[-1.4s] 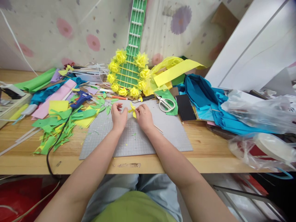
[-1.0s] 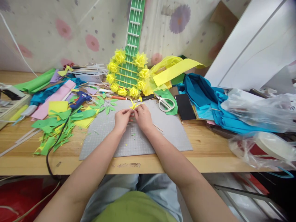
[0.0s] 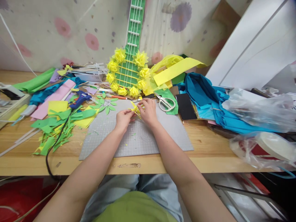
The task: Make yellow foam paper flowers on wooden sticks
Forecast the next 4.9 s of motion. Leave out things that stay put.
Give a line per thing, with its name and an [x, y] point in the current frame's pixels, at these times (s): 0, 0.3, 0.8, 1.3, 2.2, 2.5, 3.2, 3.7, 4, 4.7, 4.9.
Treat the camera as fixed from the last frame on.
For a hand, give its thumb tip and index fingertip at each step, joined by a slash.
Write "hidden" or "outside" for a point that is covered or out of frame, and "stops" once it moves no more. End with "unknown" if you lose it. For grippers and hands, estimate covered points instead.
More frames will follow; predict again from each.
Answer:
yellow foam flower on a wooden stick: [136, 109] [136, 111] [131, 105] [131, 105] [132, 110] stops
left hand: [136, 111]/[134, 111] [137, 111]/[135, 111] [129, 108]/[127, 108] [132, 107]/[128, 109] [132, 112]/[131, 111] [131, 111]/[130, 110] [131, 111]/[131, 112] [132, 112]/[131, 111] [130, 112]/[131, 111] [128, 108]/[128, 112] [128, 108]/[128, 112]
right hand: [139, 105]/[138, 105] [140, 106]/[139, 108] [136, 108]/[139, 106] [132, 111]/[131, 110] [136, 111]/[134, 111] [135, 110]/[133, 111] [135, 110]/[133, 111] [135, 110]/[133, 111] [135, 111]/[133, 112] [133, 112]/[132, 113] [132, 112]/[132, 112]

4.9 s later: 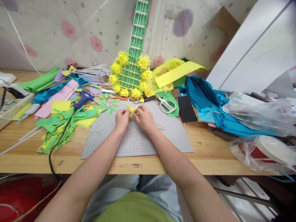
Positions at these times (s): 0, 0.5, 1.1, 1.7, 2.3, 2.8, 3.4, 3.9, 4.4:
yellow foam flower on a wooden stick: [132, 110] [132, 110] [131, 110] [130, 110] [134, 110] [133, 111] [131, 109] [132, 108] [138, 107]
left hand: [130, 109]/[130, 113] [129, 110]/[130, 113] [130, 109]/[129, 113] [130, 110]/[130, 112] [133, 112]/[133, 112] [133, 114]/[133, 113] [128, 110]/[127, 110] [128, 109]/[128, 108] [136, 115]/[133, 109]
right hand: [134, 113]/[134, 113] [134, 113]/[131, 115] [133, 113]/[130, 112] [132, 113]/[132, 113] [137, 112]/[136, 112] [136, 113]/[134, 114] [136, 113]/[136, 114] [138, 114]/[139, 113] [140, 113]/[141, 114]

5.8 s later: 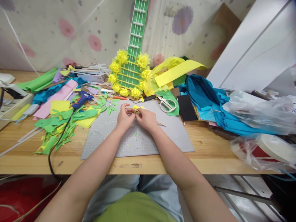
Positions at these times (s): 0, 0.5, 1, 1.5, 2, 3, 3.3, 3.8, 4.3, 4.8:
left hand: [134, 114]/[130, 106] [136, 114]/[131, 105] [134, 115]/[134, 105] [134, 115]/[135, 107] [134, 115]/[136, 107] [134, 114]/[135, 106] [134, 109]/[135, 100] [131, 110]/[133, 100] [133, 108]/[128, 103] [133, 108]/[128, 103]
right hand: [136, 114]/[136, 112] [139, 114]/[138, 113] [139, 114]/[137, 114] [139, 114]/[137, 114] [139, 114]/[137, 114] [139, 113]/[137, 113] [139, 108]/[137, 108] [137, 110]/[136, 108] stops

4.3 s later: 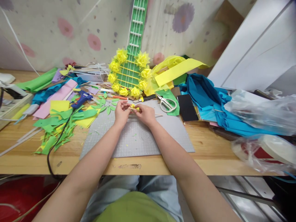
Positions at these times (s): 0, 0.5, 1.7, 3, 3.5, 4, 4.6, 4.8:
left hand: [132, 107]/[127, 102] [132, 107]/[128, 103] [130, 112]/[133, 104] [135, 114]/[132, 104] [135, 113]/[132, 104] [134, 112]/[131, 105] stops
right hand: [134, 110]/[135, 108] [135, 110]/[135, 108] [137, 113]/[137, 113] [135, 112]/[140, 112] [135, 111]/[140, 112] [137, 110]/[139, 112] [138, 108]/[139, 110] [137, 110]/[138, 110]

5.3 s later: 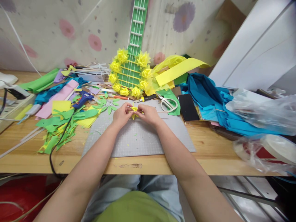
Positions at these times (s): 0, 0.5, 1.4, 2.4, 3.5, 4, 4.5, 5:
yellow foam flower on a wooden stick: [134, 112] [135, 111] [134, 111] [134, 112] [135, 110] [134, 109] [132, 108] [131, 105]
left hand: [135, 112]/[132, 108] [135, 111]/[133, 111] [134, 112]/[134, 112] [134, 112]/[132, 112] [135, 111]/[133, 110] [132, 111]/[132, 111] [132, 111]/[131, 111] [130, 107]/[129, 110]

